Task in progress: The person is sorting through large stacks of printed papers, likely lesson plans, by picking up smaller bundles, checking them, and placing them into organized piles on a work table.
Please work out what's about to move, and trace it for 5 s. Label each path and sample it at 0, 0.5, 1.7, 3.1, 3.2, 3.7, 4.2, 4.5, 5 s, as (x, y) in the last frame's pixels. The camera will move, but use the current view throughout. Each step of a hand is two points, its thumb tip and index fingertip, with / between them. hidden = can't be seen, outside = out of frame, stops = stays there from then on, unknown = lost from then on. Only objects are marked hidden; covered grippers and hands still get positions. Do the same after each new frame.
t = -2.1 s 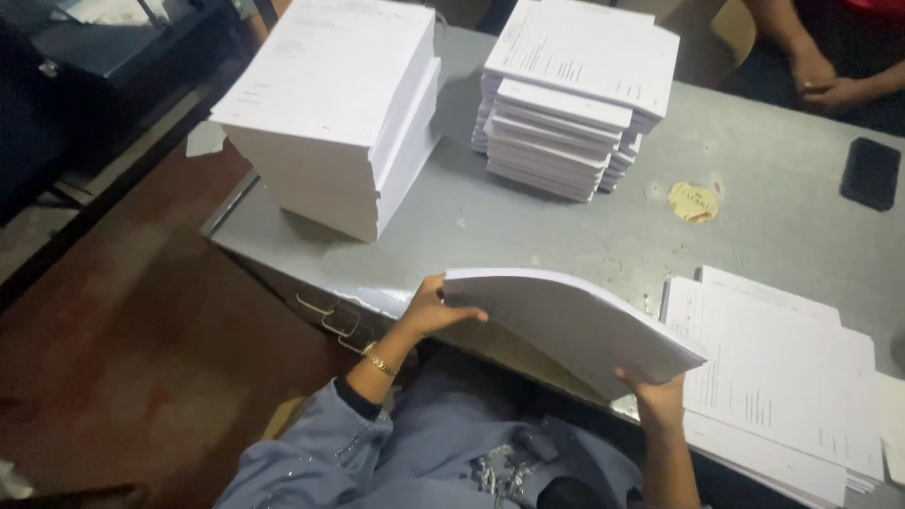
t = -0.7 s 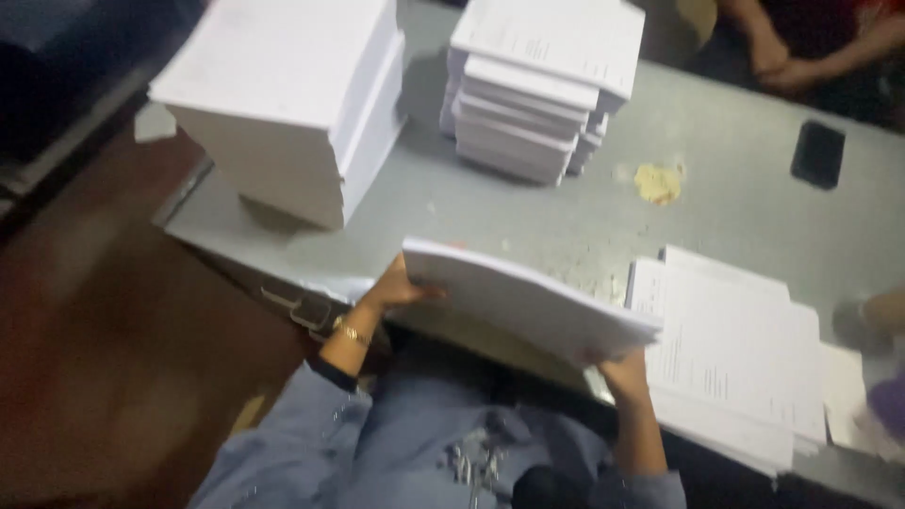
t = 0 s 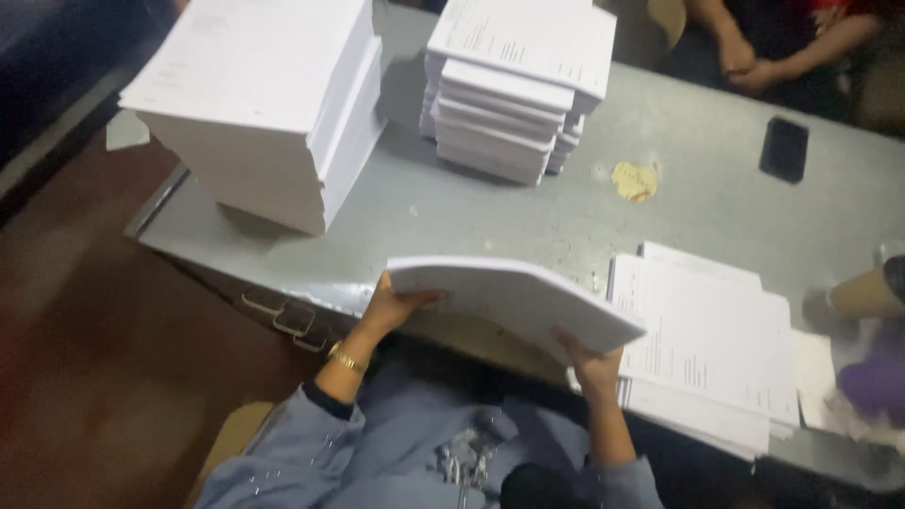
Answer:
bundle of printed forms: (512, 304) (513, 305) (523, 309) (528, 284) (528, 286) (520, 312) (473, 360) (470, 360) (553, 240)
left hand: (447, 298)/(429, 274) (444, 313)/(432, 281) (453, 300)/(450, 298) (451, 302)/(444, 299) (446, 312)/(436, 299) (459, 325)/(469, 317) (429, 383)/(426, 354) (419, 366)/(415, 341) (463, 286)/(455, 259)
right hand: (555, 338)/(586, 313) (548, 336)/(592, 313) (565, 346)/(582, 335) (554, 338)/(567, 327) (559, 343)/(574, 332) (525, 367)/(532, 358) (581, 393)/(535, 389) (510, 388)/(521, 354) (569, 318)/(606, 285)

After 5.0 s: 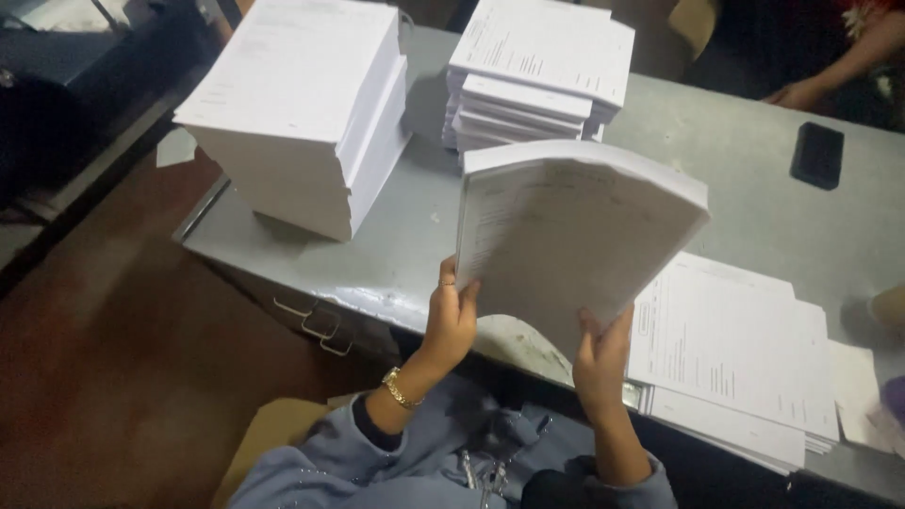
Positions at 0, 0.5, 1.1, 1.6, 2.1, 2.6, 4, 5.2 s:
bundle of printed forms: (566, 238) (552, 263) (548, 267) (550, 170) (550, 8) (540, 33) (524, 72) (524, 72)
bundle of printed forms: (563, 304) hidden hidden hidden hidden hidden hidden (537, 307)
left hand: (478, 281)/(471, 256) (475, 289)/(476, 272) (465, 289)/(463, 270) (480, 187)/(466, 158) (503, 17)/(488, 2) (493, 44)/(477, 46) (527, 294)/(541, 297) (503, 295)/(511, 284)
right hand: (583, 315)/(620, 282) (569, 320)/(607, 296) (564, 320)/(591, 297) (580, 226)/(603, 193) (582, 49)/(599, 36) (568, 67)/(596, 49) (703, 363)/(705, 349) (672, 364)/(682, 347)

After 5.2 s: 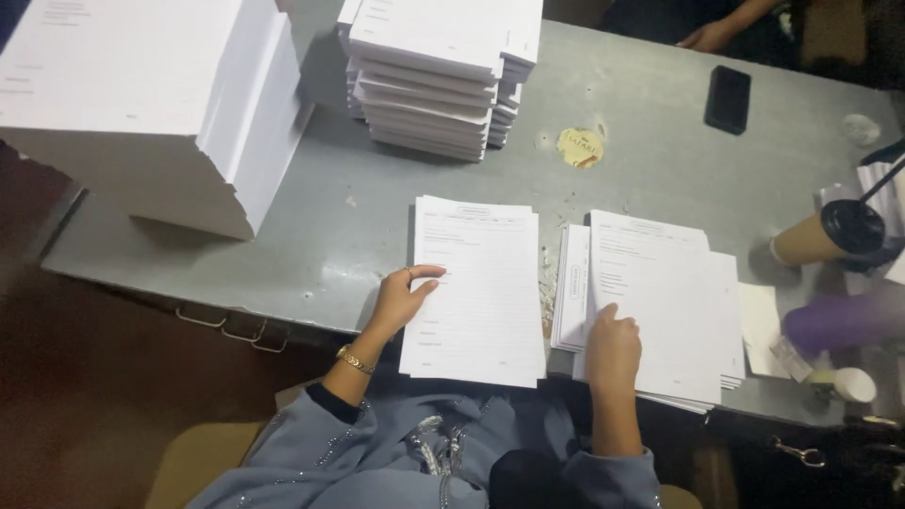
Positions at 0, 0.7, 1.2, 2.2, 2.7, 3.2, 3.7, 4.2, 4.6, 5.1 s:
left hand: (436, 284)/(443, 270) (421, 275)/(439, 273) (435, 279)/(434, 276) (423, 264)/(435, 269) (430, 283)/(414, 253) (440, 284)/(427, 264) (431, 284)/(422, 261) (422, 284)/(441, 274) (426, 267)/(431, 284) (440, 281)/(435, 272)
right hand: (608, 327)/(616, 310) (585, 327)/(586, 294) (490, 347)/(486, 321) (488, 279)/(489, 271) (603, 312)/(603, 315) (572, 344)/(571, 309) (647, 349)/(648, 330) (559, 269)/(559, 277) (466, 284)/(457, 279) (582, 332)/(613, 325)

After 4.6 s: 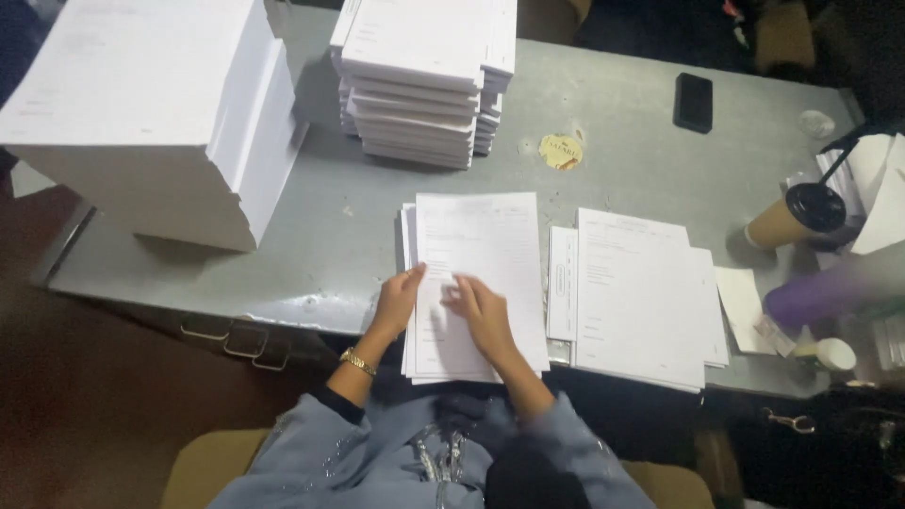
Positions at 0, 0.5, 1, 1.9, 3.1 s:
bundle of printed forms: (477, 288) (475, 291) (471, 288) (444, 321) (471, 292)
left hand: (422, 268)/(427, 285) (437, 278)/(431, 272) (434, 277)/(431, 272) (406, 343)/(385, 324) (390, 320)/(370, 296)
right hand: (461, 279)/(452, 277) (574, 324)/(603, 316) (614, 315)/(614, 322) (486, 385)/(482, 376) (524, 325)/(546, 303)

